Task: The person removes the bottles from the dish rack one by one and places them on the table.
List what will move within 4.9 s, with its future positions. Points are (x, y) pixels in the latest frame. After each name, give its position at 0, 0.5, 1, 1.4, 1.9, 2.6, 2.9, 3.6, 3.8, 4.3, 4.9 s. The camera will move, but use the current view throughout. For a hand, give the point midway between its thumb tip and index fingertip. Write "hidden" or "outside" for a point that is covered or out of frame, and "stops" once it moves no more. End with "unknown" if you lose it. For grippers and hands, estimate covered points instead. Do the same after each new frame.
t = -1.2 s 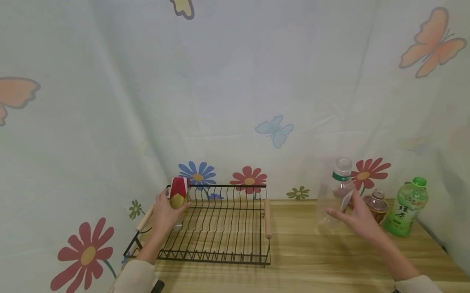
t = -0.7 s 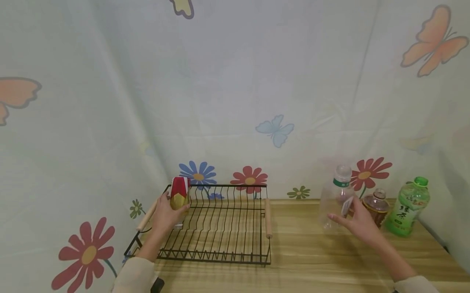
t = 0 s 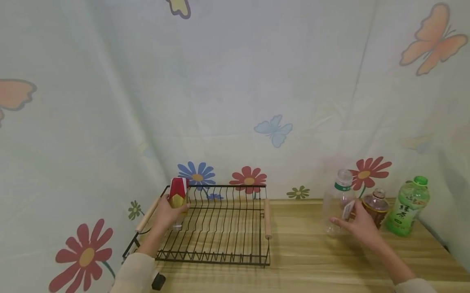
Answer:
bottle with red and gold label: (178, 200) (178, 201) (178, 200) (178, 201) (179, 201) (183, 191) (196, 187) (241, 199) (252, 205) (271, 222) (269, 228)
left hand: (176, 197) (176, 198) (176, 198) (175, 199) (176, 202) (180, 191) (192, 189) (231, 200) (240, 205) (261, 221) (263, 224)
right hand: (329, 208) (330, 209) (331, 211) (331, 212) (334, 212) (350, 203) (345, 193) (312, 193) (299, 199) (272, 222) (268, 226)

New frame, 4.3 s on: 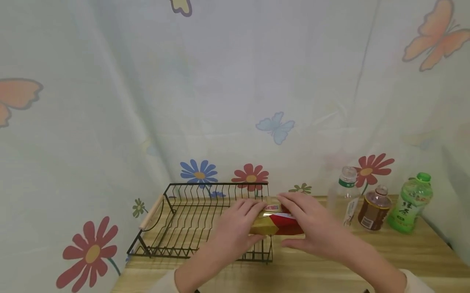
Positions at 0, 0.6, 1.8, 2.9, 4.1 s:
bottle with red and gold label: (272, 220) (270, 225) (294, 199) (297, 194) (297, 207)
left hand: (262, 219) (265, 222) (240, 210) (237, 245) (237, 256)
right hand: (273, 220) (269, 224) (288, 200) (290, 192) (290, 204)

